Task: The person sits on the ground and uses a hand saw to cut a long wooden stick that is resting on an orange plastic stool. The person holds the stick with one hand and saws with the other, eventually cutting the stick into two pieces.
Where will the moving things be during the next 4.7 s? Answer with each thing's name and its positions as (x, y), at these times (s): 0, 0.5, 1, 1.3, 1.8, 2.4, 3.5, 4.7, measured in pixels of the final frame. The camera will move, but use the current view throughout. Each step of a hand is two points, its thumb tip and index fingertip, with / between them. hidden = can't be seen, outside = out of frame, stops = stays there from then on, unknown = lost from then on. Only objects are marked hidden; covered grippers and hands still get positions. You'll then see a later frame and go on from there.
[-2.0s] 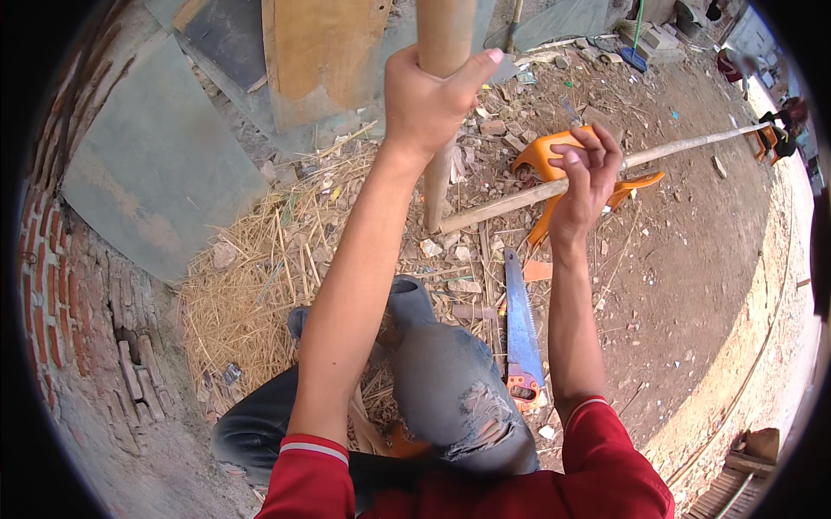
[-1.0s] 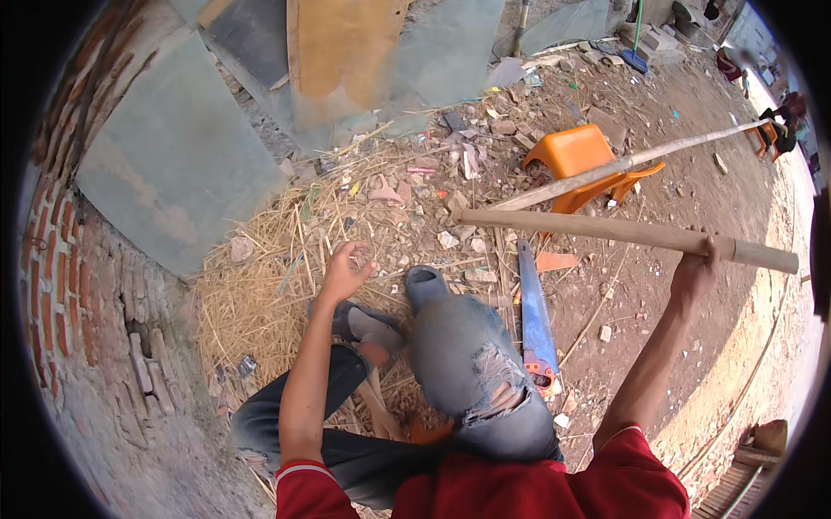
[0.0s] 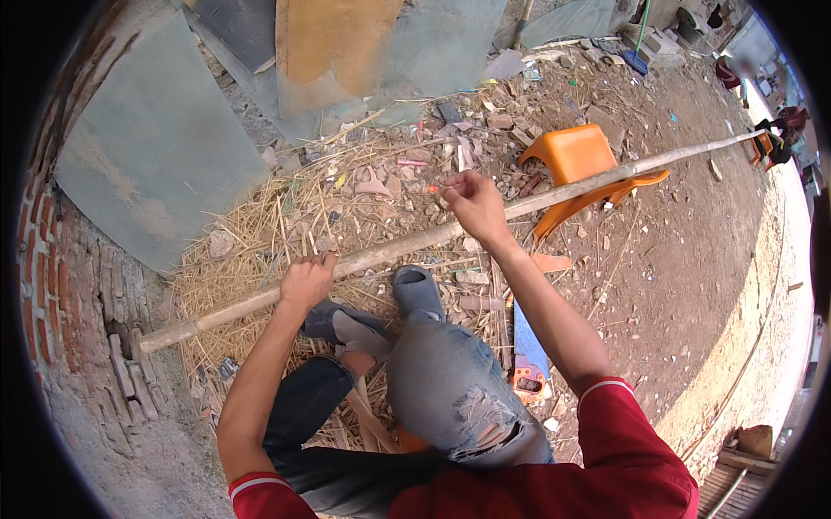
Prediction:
short thick bamboo piece: (301, 284) (380, 266) (196, 389) (278, 503) outside (299, 378) (275, 382) (261, 379)
long bamboo pole: (621, 173) (621, 173) (621, 173) (621, 173) (575, 170) (496, 140) (467, 194) (466, 216)
left hand: (324, 276)/(321, 262) (312, 320)/(311, 313) (215, 408)/(210, 400) (303, 468)/(297, 465) (350, 485)/(344, 484) (361, 473)/(355, 472) (343, 461)/(335, 460) (253, 429)/(233, 409)
right hand: (440, 199)/(440, 190) (424, 238)/(417, 235) (466, 321)/(464, 316) (491, 322)/(501, 303) (516, 184)/(508, 159) (455, 158)/(436, 135) (489, 222)/(501, 221) (551, 173)/(543, 179)

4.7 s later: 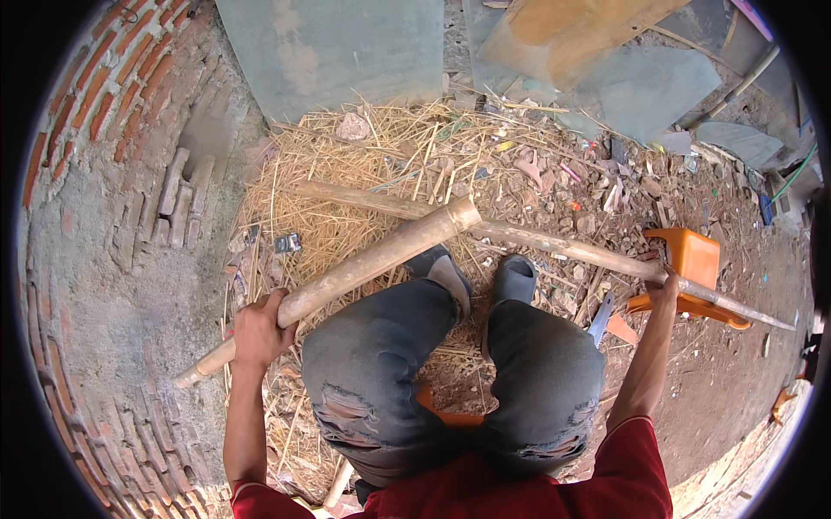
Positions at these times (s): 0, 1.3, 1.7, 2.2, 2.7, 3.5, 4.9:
short thick bamboo piece: (335, 282) (453, 238) (472, 239) (486, 240) (462, 245) hidden hidden
long bamboo pole: (571, 248) (578, 251) (578, 251) (578, 251) (578, 251) (578, 251) (608, 263)
hand saw with orange handle: (600, 323) (600, 323) (600, 323) (600, 323) (600, 323) (598, 377) (602, 401)
left hand: (291, 324)/(284, 294) (458, 250)/(480, 229) (461, 247)/(482, 225) (455, 246)/(478, 224) (419, 258)/(439, 231) (312, 398)/(297, 390) (589, 264)/(575, 248)
right hand: (660, 260)/(650, 260) (573, 258)/(558, 259) (571, 253)/(554, 256) (570, 251)/(549, 258) (558, 282)/(545, 281) (530, 411)/(546, 403) (549, 483)/(553, 481)

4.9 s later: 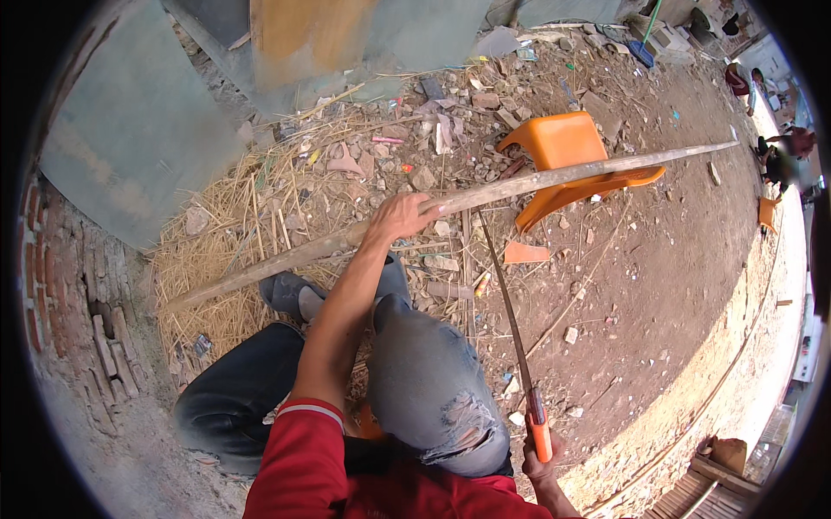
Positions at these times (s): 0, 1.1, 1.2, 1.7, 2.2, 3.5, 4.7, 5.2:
long bamboo pole: (478, 196) (464, 208) (471, 211) stops
hand saw with orange handle: (519, 350) (447, 274) (448, 279) (443, 275) (435, 268) (440, 283) (420, 231) (428, 254)
left hand: (443, 215)/(426, 204) (422, 225)/(406, 220) (423, 229)/(407, 223) (423, 230)/(409, 226) (392, 256)/(381, 227) (406, 243)/(401, 236) stops
right hand: (527, 442)/(530, 439) (468, 351)/(467, 343) (465, 353)/(466, 349) (455, 352)/(457, 349) (458, 336)/(461, 340) (453, 349)/(456, 358) (439, 294)/(441, 297) (442, 318)/(445, 326)

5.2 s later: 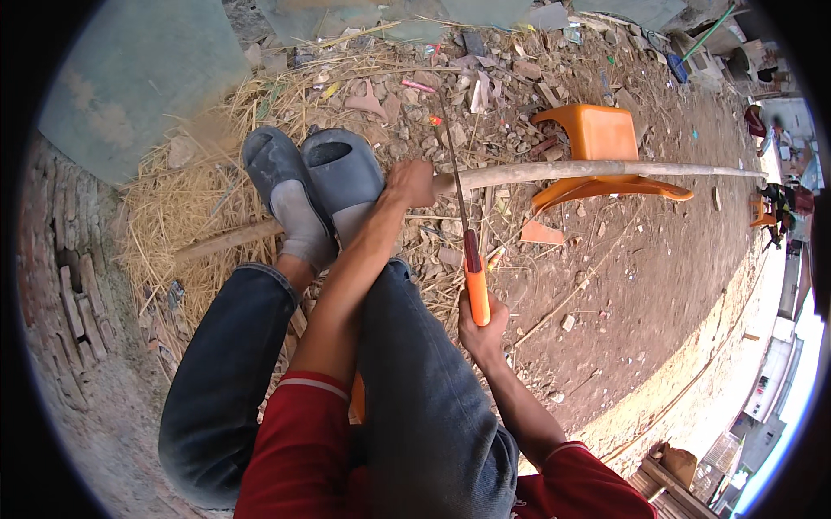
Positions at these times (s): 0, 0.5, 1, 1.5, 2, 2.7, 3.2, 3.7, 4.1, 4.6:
hand saw with orange handle: (465, 221) (471, 239) (481, 257) (476, 274) (478, 258) (457, 179) (462, 192) (465, 192) (475, 216) (474, 196)
right hand: (465, 293)/(465, 301) (468, 300)/(471, 307) (482, 320)/(479, 324) (479, 341)/(478, 348) (481, 325)/(481, 332) (467, 246)/(467, 258) (463, 261)/(465, 271) (481, 261)/(480, 267) (485, 296)/(484, 304) (478, 261)/(484, 263)

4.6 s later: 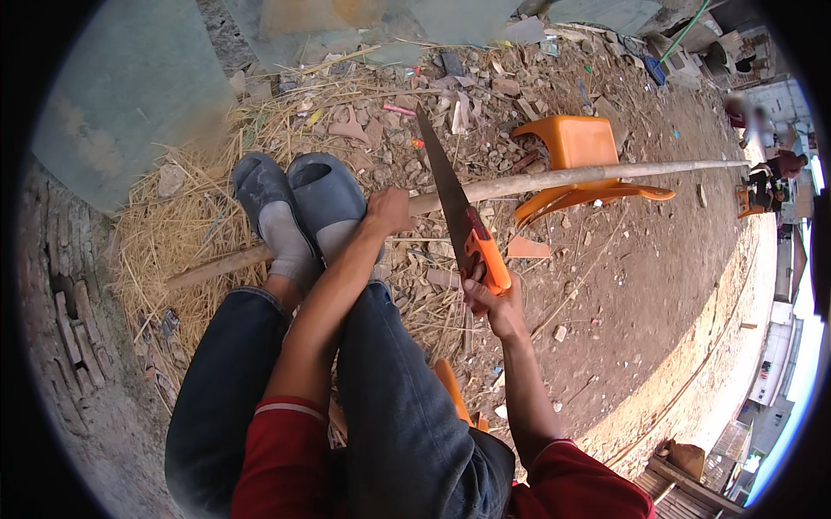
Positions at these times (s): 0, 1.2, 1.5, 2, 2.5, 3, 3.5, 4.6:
hand saw with orange handle: (458, 218) (462, 228) (472, 270) (479, 299) (478, 302) (482, 321) (472, 316) (464, 227)
right hand: (465, 281)/(472, 283) (457, 308)/(461, 320) (482, 343)/(484, 355) (490, 385)/(493, 396) (486, 389)/(488, 396) (490, 400)/(492, 409) (468, 378)/(474, 389) (477, 299)/(481, 307)

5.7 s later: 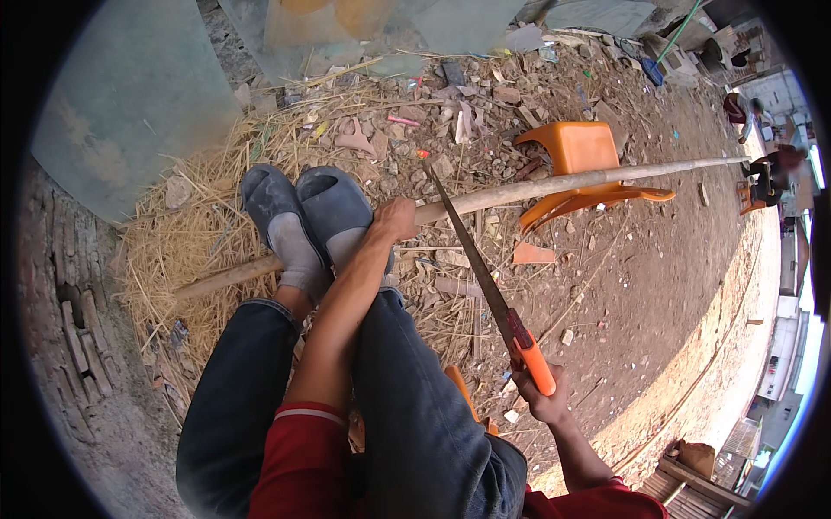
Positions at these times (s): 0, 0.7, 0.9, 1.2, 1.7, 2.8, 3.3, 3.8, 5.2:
hand saw with orange handle: (493, 296) (536, 141) (482, 235) (466, 246) (478, 237) (467, 252) (468, 236) (510, 137) (478, 244)
right hand: (513, 374)/(521, 380) (542, 258)/(550, 255) (494, 299)/(497, 308) (480, 318)/(483, 324) (514, 296)/(511, 301) (479, 322)/(481, 328) (492, 297)/(491, 304) (540, 208)/(532, 202) (498, 305)/(498, 302)

